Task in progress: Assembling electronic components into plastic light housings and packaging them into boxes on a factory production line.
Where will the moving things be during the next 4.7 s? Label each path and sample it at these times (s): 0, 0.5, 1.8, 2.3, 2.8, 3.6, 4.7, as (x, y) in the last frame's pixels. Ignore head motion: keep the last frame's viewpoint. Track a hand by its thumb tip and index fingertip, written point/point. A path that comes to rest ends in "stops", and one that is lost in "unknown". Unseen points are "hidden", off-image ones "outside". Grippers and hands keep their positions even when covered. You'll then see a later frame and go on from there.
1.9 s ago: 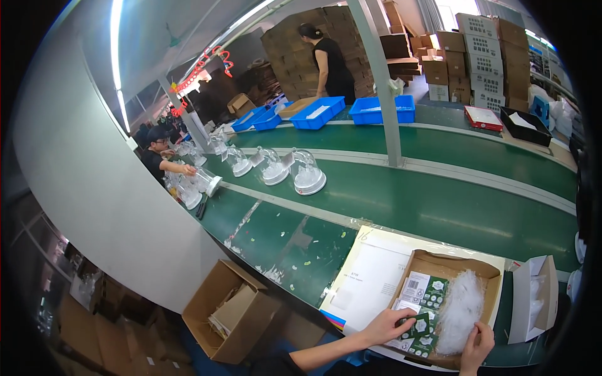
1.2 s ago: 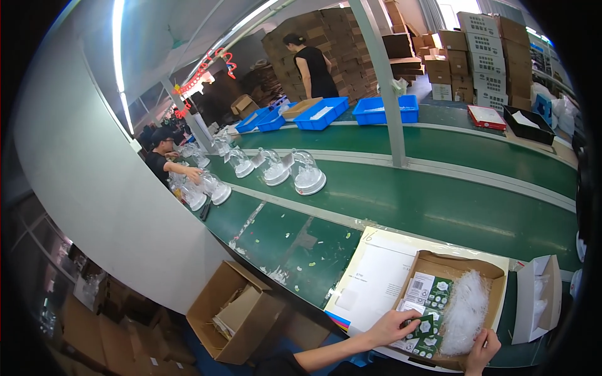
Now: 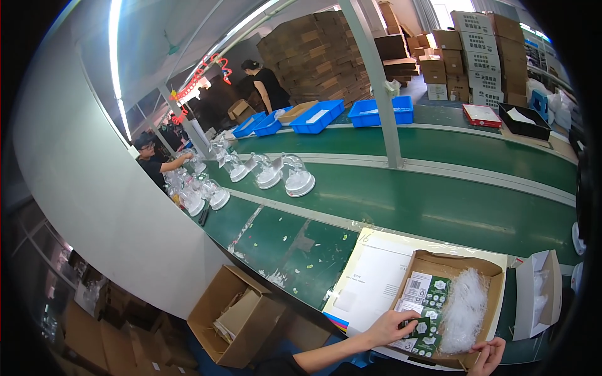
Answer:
green and white hang tag: (419, 328) (420, 350) (424, 373) (431, 375) (439, 373) (451, 369) (448, 366)
clear plastic tag fastener: (473, 350) (443, 355) (443, 363) hidden hidden hidden hidden
left hand: (415, 324)/(419, 318) (422, 346)/(425, 341) (427, 360)/(430, 360) (438, 367)/(438, 372) (441, 367)/(437, 372) (444, 365)/(437, 375) (445, 373)/(447, 369)
right hand: (486, 345)/(487, 343) (450, 358)/(452, 358) (443, 364)/(448, 361) (441, 372)/(445, 370) outside outside/(451, 370) outside

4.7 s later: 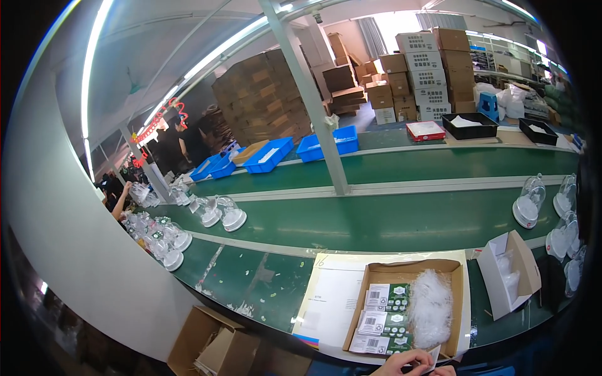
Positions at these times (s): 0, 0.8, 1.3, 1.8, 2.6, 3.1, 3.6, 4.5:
green and white hang tag: (428, 360) (440, 358) (432, 354) (424, 353) (421, 367) (422, 364) stops
left hand: (427, 366)/(428, 363) (427, 365)/(434, 363) (429, 372)/(432, 369) (427, 372)/(429, 370) (426, 373)/(430, 369) (425, 371)/(431, 363) (424, 373)/(430, 367) (403, 369)/(409, 361)
right hand: (433, 373)/(433, 370) (429, 375)/(433, 372) (429, 375)/(435, 372) (429, 375)/(434, 373) (427, 375)/(434, 372) (428, 375)/(431, 372) (429, 373)/(432, 371) (412, 373)/(418, 370)

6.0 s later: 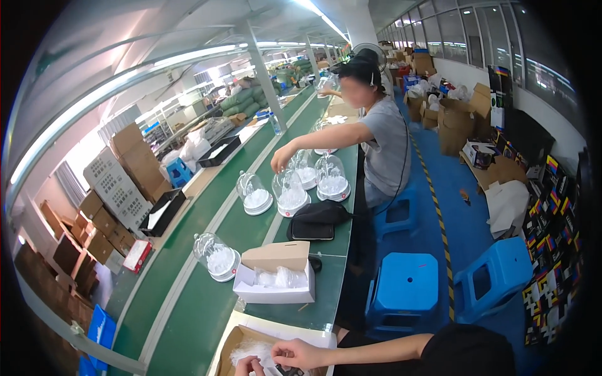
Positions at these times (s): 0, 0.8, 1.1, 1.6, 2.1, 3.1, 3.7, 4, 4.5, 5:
green and white hang tag: (285, 370) (296, 368) (290, 368) (296, 365) (294, 362) (280, 368) (280, 374) (279, 371) (280, 374) (257, 374)
clear plastic tag fastener: hidden (292, 348) (288, 349) (293, 345) (294, 343) (289, 347) (290, 356) (289, 351) (291, 352) (270, 355)
left hand: (257, 361)/(255, 356) (269, 351)/(268, 348) (266, 352)/(265, 348) (287, 355)/(278, 346) (293, 355)/(278, 344) outside outside outside outside outside/(243, 366)
right hand: (277, 361)/(277, 361) (296, 338)/(298, 338) (295, 337)/(296, 338) (298, 334)/(298, 335) (298, 330)/(298, 331) (292, 340)/(290, 342) (292, 347)/(291, 348) (293, 344)/(291, 346) (294, 344)/(293, 346) (274, 346)/(273, 348)

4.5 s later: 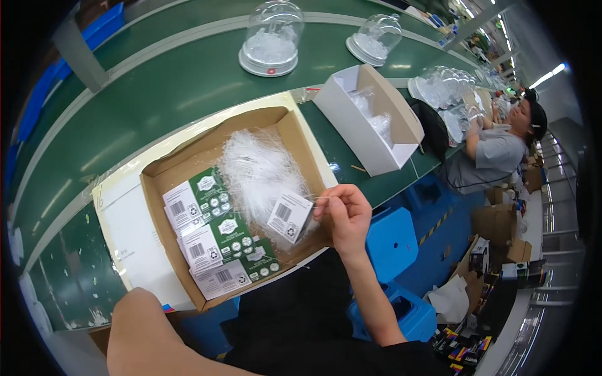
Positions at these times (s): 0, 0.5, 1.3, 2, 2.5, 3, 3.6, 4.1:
green and white hang tag: (291, 217) (288, 190) outside outside outside outside outside outside
clear plastic tag fastener: (318, 199) (310, 184) (265, 7) (255, 11) (253, 12) hidden hidden hidden
left hand: (113, 356)/(245, 375) (279, 224)/(277, 168) (252, 12)/(253, 11) (248, 11)/(245, 7) (247, 21)/(254, 10) (244, 19)/(252, 6) (218, 54)/(220, 27) (238, 258)/(228, 234)
right hand: (332, 195)/(328, 197) (329, 179)/(325, 180) (273, 10)/(276, 11) (263, 14)/(266, 16) (250, 17)/(259, 24) (243, 14)/(246, 25) (260, 54)/(258, 54) (298, 207)/(300, 193)

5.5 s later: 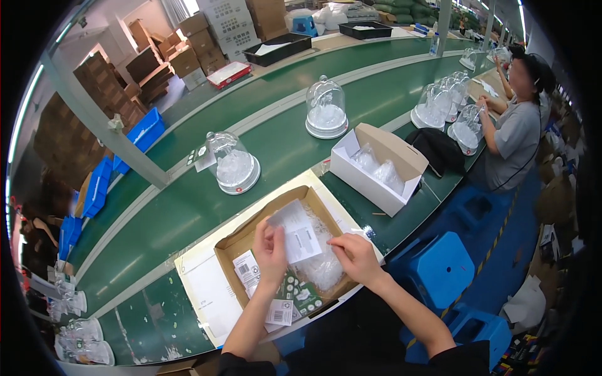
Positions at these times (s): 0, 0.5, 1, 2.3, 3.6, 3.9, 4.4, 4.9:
green and white hang tag: (295, 231) (290, 228) (294, 228) (319, 269) (301, 240) (303, 242) (304, 244) (308, 242)
clear plastic tag fastener: (328, 243) (331, 242) (338, 241) (335, 258) (313, 221) (314, 221) (312, 223) (321, 219)
left hand: (283, 228)/(274, 216) (284, 233)/(269, 220) (289, 235)/(278, 215) (308, 262)/(309, 251) (305, 229)/(305, 224) stops
right hand: (336, 247)/(333, 239) (340, 245)/(336, 242) (344, 243)/(343, 241) (338, 273)/(339, 270) (318, 219)/(318, 219) (317, 220)/(319, 221) (316, 224)/(317, 223) (323, 220)/(324, 219)

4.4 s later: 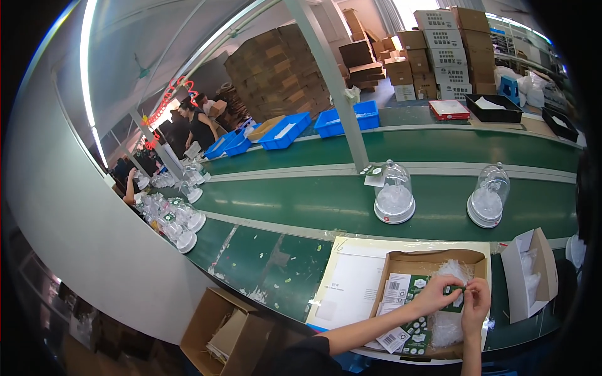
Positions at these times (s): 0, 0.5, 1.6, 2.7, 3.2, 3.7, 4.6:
green and white hang tag: (452, 299) (454, 300) (450, 299) (453, 306) (462, 311) (456, 309) (445, 303)
left hand: (458, 291)/(462, 285) (458, 293)/(460, 287) (457, 291)/(460, 286) (459, 292)/(462, 292) (455, 295)/(449, 303) (461, 291)/(452, 301) (458, 279)/(456, 285)
right hand: (467, 289)/(469, 290) (472, 290)/(473, 290) (467, 291)/(468, 292) (466, 292)/(467, 291) (476, 289)/(476, 287) (478, 286)/(480, 280) (466, 290)/(463, 292)

